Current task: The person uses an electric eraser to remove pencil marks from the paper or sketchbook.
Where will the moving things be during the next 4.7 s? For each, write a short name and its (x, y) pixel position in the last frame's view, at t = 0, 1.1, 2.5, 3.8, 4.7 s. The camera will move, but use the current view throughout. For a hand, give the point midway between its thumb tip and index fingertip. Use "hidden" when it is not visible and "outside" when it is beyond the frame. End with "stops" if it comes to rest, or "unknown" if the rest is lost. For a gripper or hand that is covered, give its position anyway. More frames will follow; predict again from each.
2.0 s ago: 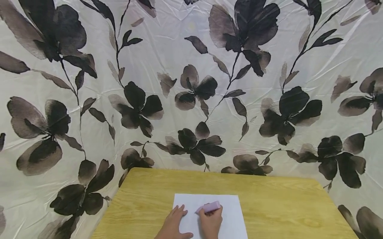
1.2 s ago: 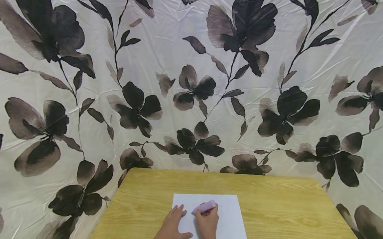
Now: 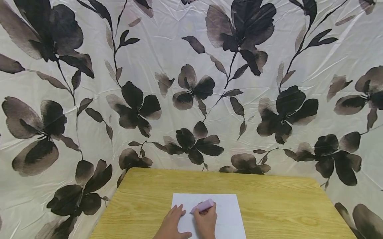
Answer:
lilac electric eraser: (202, 206) (205, 206) (208, 205) (220, 204) (241, 217)
right hand: (195, 204) (199, 204) (201, 204) (213, 201) (234, 214)

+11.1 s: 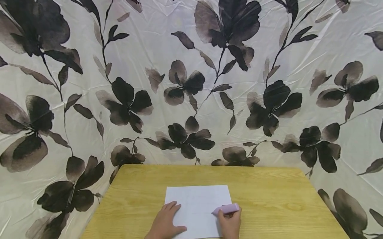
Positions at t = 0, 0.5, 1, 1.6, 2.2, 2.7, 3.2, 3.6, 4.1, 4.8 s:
right hand: (219, 207) (219, 207) (218, 207) (218, 207) (216, 207) (216, 206) (214, 206) (213, 206) stops

